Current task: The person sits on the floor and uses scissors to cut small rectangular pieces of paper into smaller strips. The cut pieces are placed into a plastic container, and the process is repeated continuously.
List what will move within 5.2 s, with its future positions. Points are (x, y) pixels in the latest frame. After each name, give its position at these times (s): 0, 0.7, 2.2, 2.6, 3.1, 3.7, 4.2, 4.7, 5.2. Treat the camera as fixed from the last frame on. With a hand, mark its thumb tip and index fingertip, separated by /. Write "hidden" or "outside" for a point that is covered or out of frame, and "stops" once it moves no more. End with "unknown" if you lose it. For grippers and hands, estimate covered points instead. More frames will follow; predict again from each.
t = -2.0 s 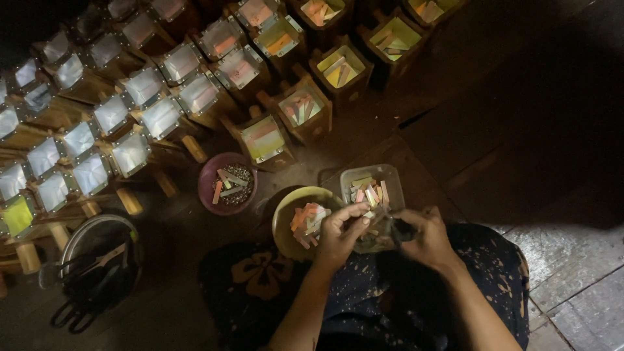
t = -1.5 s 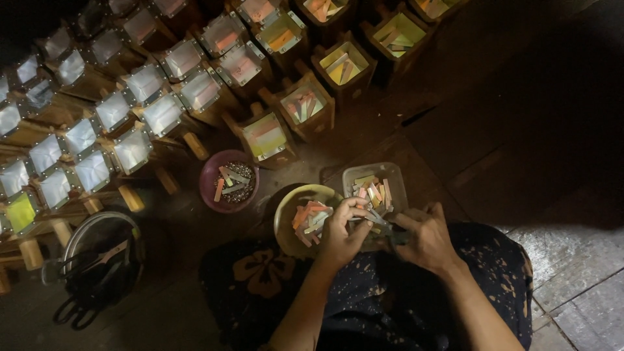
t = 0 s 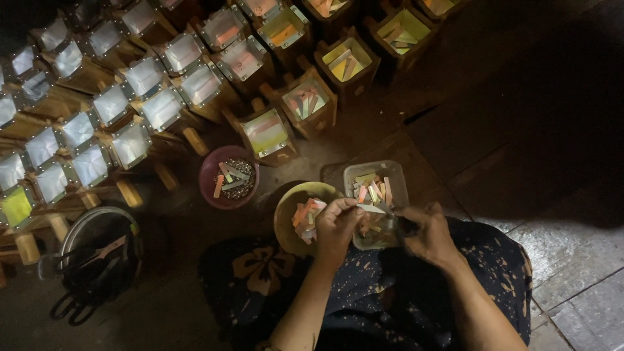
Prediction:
metal scissors: (398, 224) (387, 224) (383, 222) (384, 221) (386, 224) (388, 225) (387, 228) stops
small pale paper strip: (371, 208) (374, 217) (370, 214) (370, 213) (370, 211) (370, 213) (370, 222) stops
left hand: (363, 211)/(358, 204) (369, 213)/(358, 199) (368, 216)/(354, 212) (372, 215)/(356, 208) (373, 217)/(355, 209) (372, 219)/(358, 204) stops
right hand: (395, 232)/(386, 214) (389, 242)/(385, 218) (392, 238)/(381, 218) (392, 242)/(381, 216) (382, 250)/(389, 225) (384, 246)/(390, 223) stops

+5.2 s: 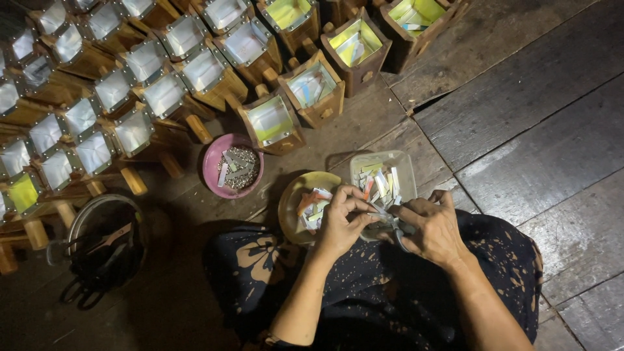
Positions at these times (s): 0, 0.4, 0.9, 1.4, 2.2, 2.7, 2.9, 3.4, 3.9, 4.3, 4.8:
metal scissors: (394, 222) (394, 223) (423, 204) (423, 205) (416, 209) (398, 211) stops
left hand: (379, 214)/(363, 196) (378, 214)/(361, 196) (351, 196)/(352, 190) (399, 210)/(390, 202) (385, 204)/(382, 199) (388, 202)/(389, 195) (389, 205)/(389, 198) (394, 206)/(393, 200) (394, 206)/(391, 203) (397, 209)/(395, 210) (394, 206)/(391, 204)
right hand: (393, 236)/(394, 216) (396, 233)/(399, 217) (409, 212)/(420, 189) (404, 214)/(417, 191) (404, 221)/(414, 197) (397, 230)/(402, 211) stops

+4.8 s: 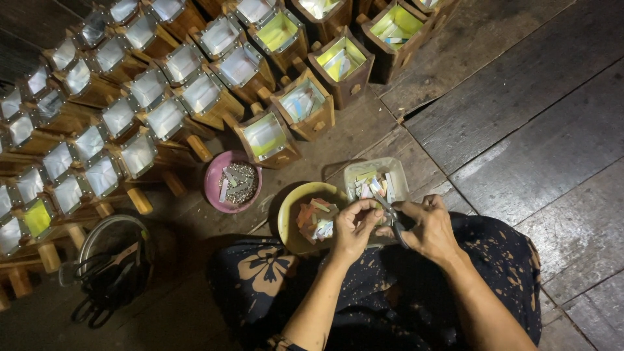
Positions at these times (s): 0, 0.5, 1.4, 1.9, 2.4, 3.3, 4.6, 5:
left hand: (385, 212)/(382, 211) (376, 209)/(370, 194) (376, 214)/(366, 203) (375, 214)/(366, 205) (365, 203)/(360, 199) (381, 213)/(368, 199) (377, 211)/(361, 201) (375, 210)/(362, 195)

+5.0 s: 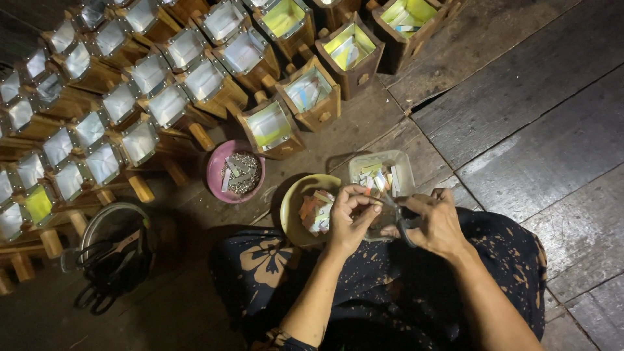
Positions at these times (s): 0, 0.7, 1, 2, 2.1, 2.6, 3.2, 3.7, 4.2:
metal scissors: (398, 214) (395, 216) (394, 217) (422, 204) (423, 203) (420, 199) (411, 208) (398, 213) (398, 214)
small yellow-green paper strip: (375, 200) (377, 210) (377, 211) (336, 206) (335, 206) (328, 206) stops
left hand: (379, 207)/(366, 191) (379, 211)/(370, 199) (378, 212)/(369, 200) (349, 206)/(348, 201) (344, 203)/(347, 198) (400, 206)/(389, 196) (380, 205)/(381, 201) (385, 204)/(384, 196) (388, 205)/(387, 201)
right hand: (392, 233)/(401, 211) (394, 234)/(393, 210) (393, 236)/(400, 218) (409, 211)/(418, 189) (409, 209)/(420, 187) (402, 208)/(413, 185) (401, 218)/(409, 195) (396, 229)/(405, 213) (397, 229)/(403, 210)

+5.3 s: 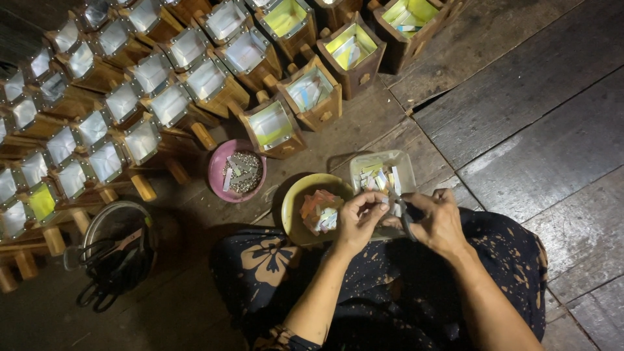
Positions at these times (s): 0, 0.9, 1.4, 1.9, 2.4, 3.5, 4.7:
left hand: (387, 202)/(385, 196) (379, 206)/(371, 196) (380, 208)/(371, 198) (379, 202)/(364, 186) (376, 197)/(369, 191) stops
right hand: (395, 230)/(403, 202) (390, 236)/(398, 212) (391, 239)/(397, 214) (392, 232)/(399, 209) (395, 230)/(402, 209) (403, 230)/(401, 210) (409, 231)/(413, 213)

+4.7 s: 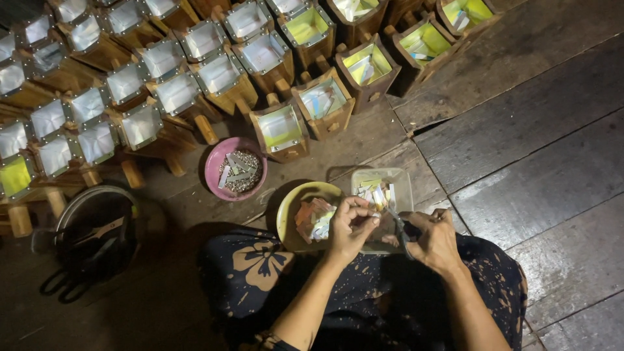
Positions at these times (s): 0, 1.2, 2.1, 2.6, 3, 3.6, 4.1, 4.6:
metal scissors: (399, 226) (391, 232) (397, 234) (419, 222) (420, 221) (419, 225) (397, 227) (398, 228)
left hand: (379, 219)/(367, 204) (378, 229)/(373, 212) (377, 227)/(371, 212) (397, 203)/(389, 197) (397, 212)/(389, 198) (390, 220)/(392, 212) (394, 220)/(390, 213) (391, 224)/(388, 218)
right hand: (399, 247)/(405, 230) (397, 252)/(393, 229) (402, 246)/(397, 227) (405, 229)/(416, 210) (405, 224)/(414, 208) (403, 234)/(411, 218) (402, 246)/(404, 230) (403, 246)/(402, 227)

